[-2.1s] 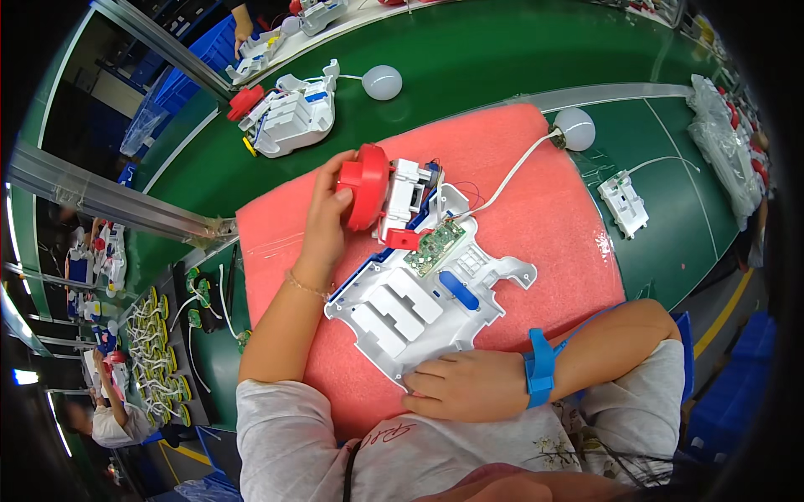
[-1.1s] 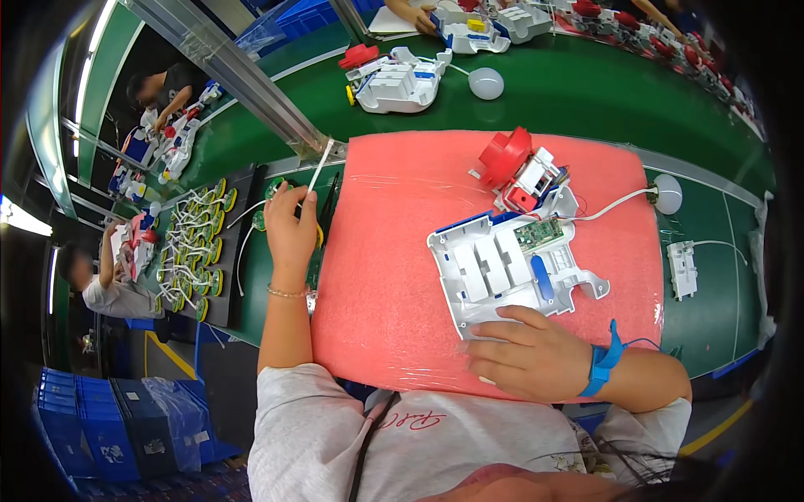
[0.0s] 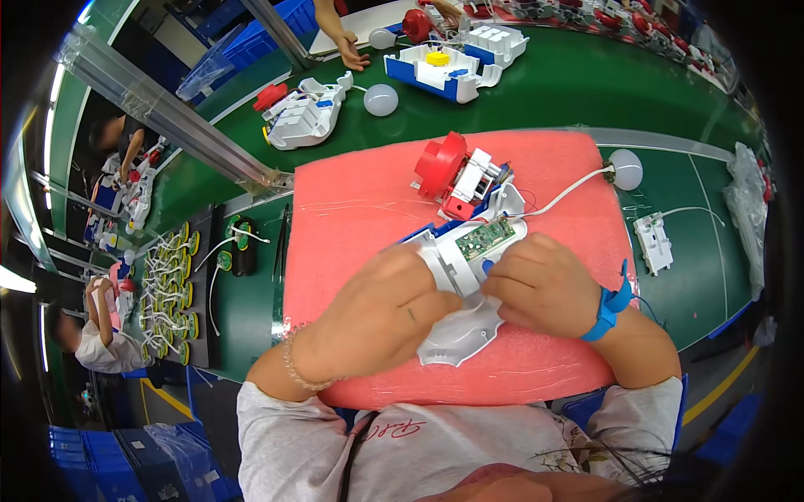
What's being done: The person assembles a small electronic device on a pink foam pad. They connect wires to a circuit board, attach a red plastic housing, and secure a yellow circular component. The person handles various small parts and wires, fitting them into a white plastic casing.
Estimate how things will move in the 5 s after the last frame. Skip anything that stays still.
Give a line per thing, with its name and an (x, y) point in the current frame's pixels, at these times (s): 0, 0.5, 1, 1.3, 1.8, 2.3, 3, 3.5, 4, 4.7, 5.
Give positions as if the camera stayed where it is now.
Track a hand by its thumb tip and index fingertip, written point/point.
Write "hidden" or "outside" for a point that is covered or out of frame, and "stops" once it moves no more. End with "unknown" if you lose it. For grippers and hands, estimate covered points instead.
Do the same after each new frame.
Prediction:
yellow button module with white cable: (359, 276) (397, 261) (412, 235) (389, 240) (378, 257) (329, 241) (403, 177) (401, 185) (407, 186) (417, 197) (415, 203)
left hand: (431, 311)/(450, 301) (421, 270)/(430, 241) (434, 245)/(432, 217) (414, 251)/(398, 213) (407, 270)/(393, 228) (352, 269)/(329, 198) (421, 188)/(384, 134) (417, 200)/(378, 136) (416, 217)/(391, 146) (423, 234)/(415, 156) (425, 240)/(418, 165)
right hand: (509, 303)/(497, 292) (528, 360)/(514, 354) (519, 249)/(513, 240) (494, 246)/(483, 241) (491, 255)/(472, 248) (497, 264)/(478, 249) (491, 246)/(472, 236) (490, 260)/(476, 248) (491, 268)/(480, 258) (480, 266)/(472, 258) (488, 256)/(482, 250)

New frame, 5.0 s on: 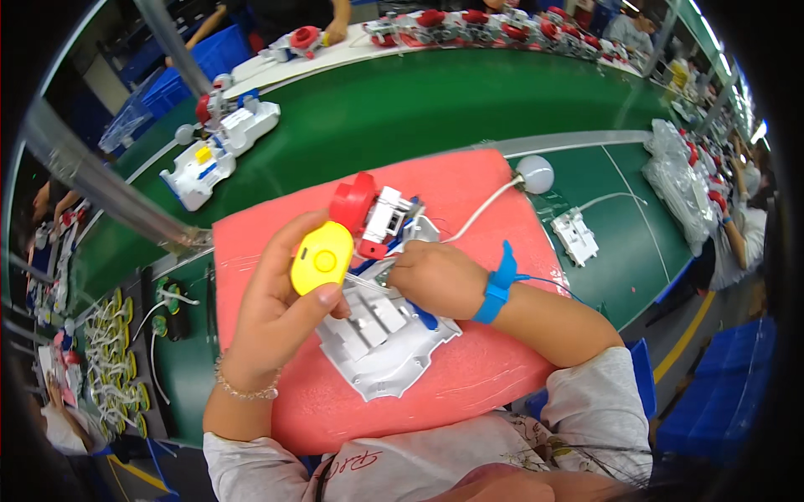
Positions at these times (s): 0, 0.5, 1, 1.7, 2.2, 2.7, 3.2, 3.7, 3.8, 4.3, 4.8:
yellow button module with white cable: (323, 260) (321, 316) (295, 324) (309, 359) (356, 385) (385, 410) stops
red and white motor housing assembly: (373, 212) (373, 212) (373, 212) (373, 212) (373, 212) (373, 212) (367, 218) (367, 217) (359, 221) (349, 208) (337, 208)
left hand: (340, 292)/(324, 217) (346, 337)/(331, 273) (331, 329)/(309, 264) (298, 346)/(281, 295) (271, 332)/(273, 293) (249, 283)/(233, 255) (323, 238)/(329, 220) (357, 241)/(350, 195) (350, 250)/(351, 203) (335, 242)/(336, 192) (318, 227)/(339, 203)
right hand: (409, 290)/(402, 284) (417, 279)/(408, 279) (434, 281)/(417, 256) unknown

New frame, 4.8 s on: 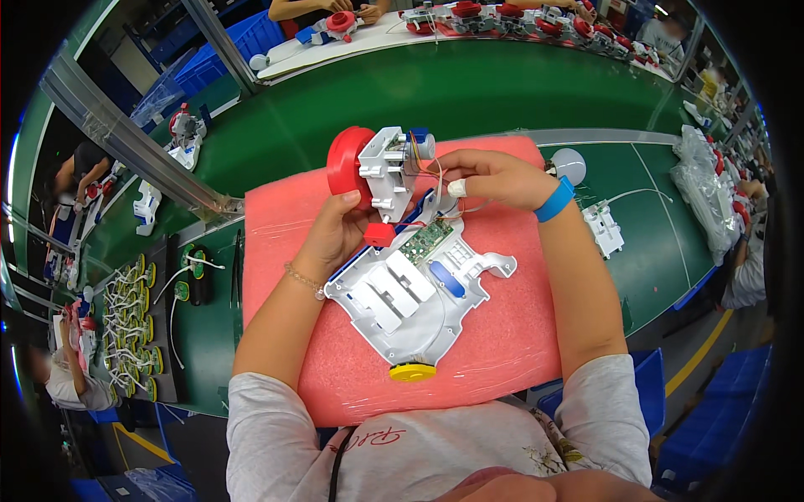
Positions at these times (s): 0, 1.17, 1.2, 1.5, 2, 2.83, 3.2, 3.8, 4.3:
red and white motor housing assembly: (377, 171) (410, 188) (408, 184) (386, 160) (387, 157) (439, 152) (417, 149) (393, 175) (390, 179)
left hand: (355, 192)/(376, 172) (387, 215)/(371, 142) (384, 208)/(370, 141) (359, 172)/(366, 155) (382, 193)/(350, 144) (396, 211)/(409, 200) (419, 220)/(401, 171) (385, 207)/(372, 167) (375, 213)/(370, 166)
right hand: (455, 186)/(434, 171) (455, 172)/(430, 144) (456, 172)/(431, 144) (453, 191)/(424, 165) (436, 189)/(423, 160) (477, 149)/(454, 130) (457, 138)/(435, 133) (455, 194)/(442, 135) (455, 223)/(433, 209)

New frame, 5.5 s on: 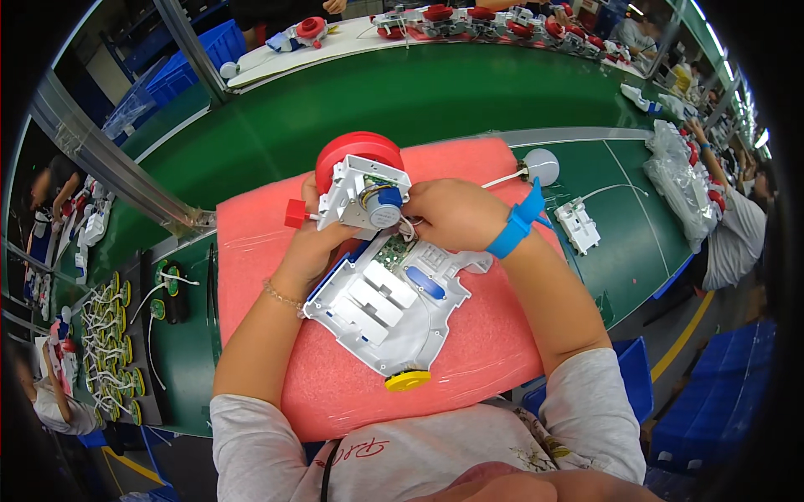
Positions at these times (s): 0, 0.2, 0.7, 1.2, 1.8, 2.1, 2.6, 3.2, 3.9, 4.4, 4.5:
red and white motor housing assembly: (362, 186) (369, 186) (370, 183) (370, 181) (377, 178) (375, 178) (382, 185) stops
left hand: (355, 224)/(334, 178) (362, 226)/(344, 181) (366, 223)/(339, 173) (365, 219)/(336, 171) (376, 215)/(341, 167) (377, 214)/(345, 167) (384, 226)/(350, 170) (384, 229)/(350, 170) stops
right hand: (419, 224)/(401, 215) (429, 217)/(418, 209) (414, 261)/(411, 262) (422, 242)/(405, 235) (428, 237)/(411, 226) (431, 239)/(416, 231) (430, 239)/(415, 235) (429, 242)/(426, 233) stops

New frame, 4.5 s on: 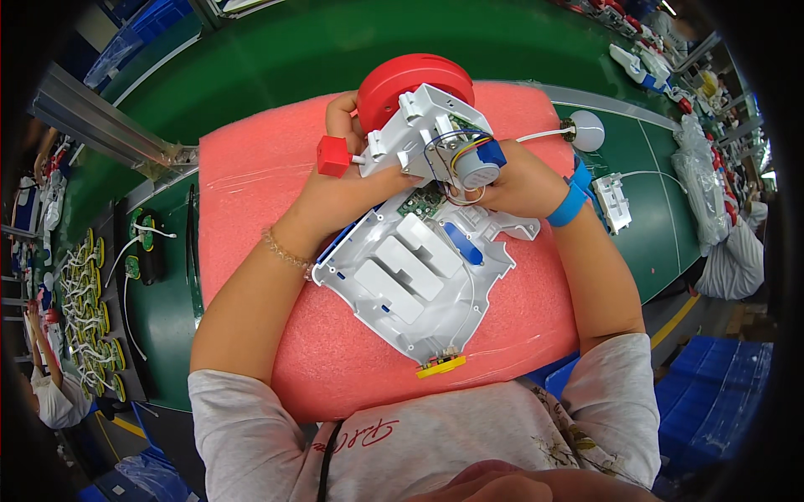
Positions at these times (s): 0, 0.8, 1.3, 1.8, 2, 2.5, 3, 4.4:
red and white motor housing assembly: (421, 123) (421, 124) (417, 122) (410, 125) (416, 129) (414, 125) (424, 134) (417, 143)
left hand: (423, 177)/(375, 95) (423, 178)/(376, 94) (418, 176)/(374, 97) (414, 172)/(372, 99) (416, 175)/(378, 102) (417, 175)/(379, 104) (419, 180)/(388, 108) (417, 184)/(382, 111)
right hand: (467, 193)/(459, 180) (466, 198)/(461, 184) (466, 198)/(454, 190) (464, 194)/(454, 188) (468, 201)/(462, 196) (462, 198)/(460, 189) (468, 206)/(464, 197) (467, 206)/(463, 201)

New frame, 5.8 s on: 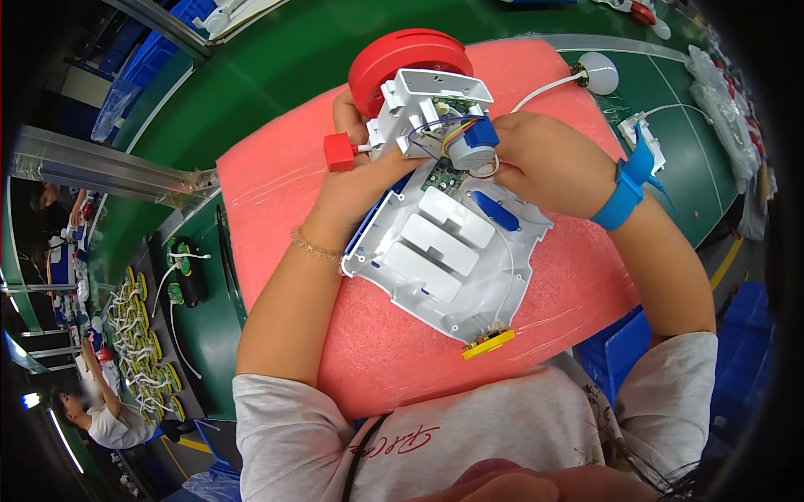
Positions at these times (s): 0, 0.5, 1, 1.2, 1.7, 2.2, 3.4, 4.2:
red and white motor housing assembly: (418, 100) (428, 105) (423, 115) (423, 120) (399, 101) (386, 110) (408, 104) (412, 106)
left hand: (436, 153)/(385, 89) (439, 149)/(389, 84) (432, 155)/(384, 92) (427, 155)/(386, 96) (412, 149)/(371, 108) (395, 153)/(378, 128) (421, 152)/(382, 105) (432, 153)/(380, 99)
right hand: (500, 163)/(484, 155) (502, 165)/(490, 154) (489, 168)/(474, 152) (496, 175)/(463, 156) (494, 150)/(480, 140) (517, 159)/(499, 148) (491, 181)/(482, 168) (487, 171)/(478, 159)

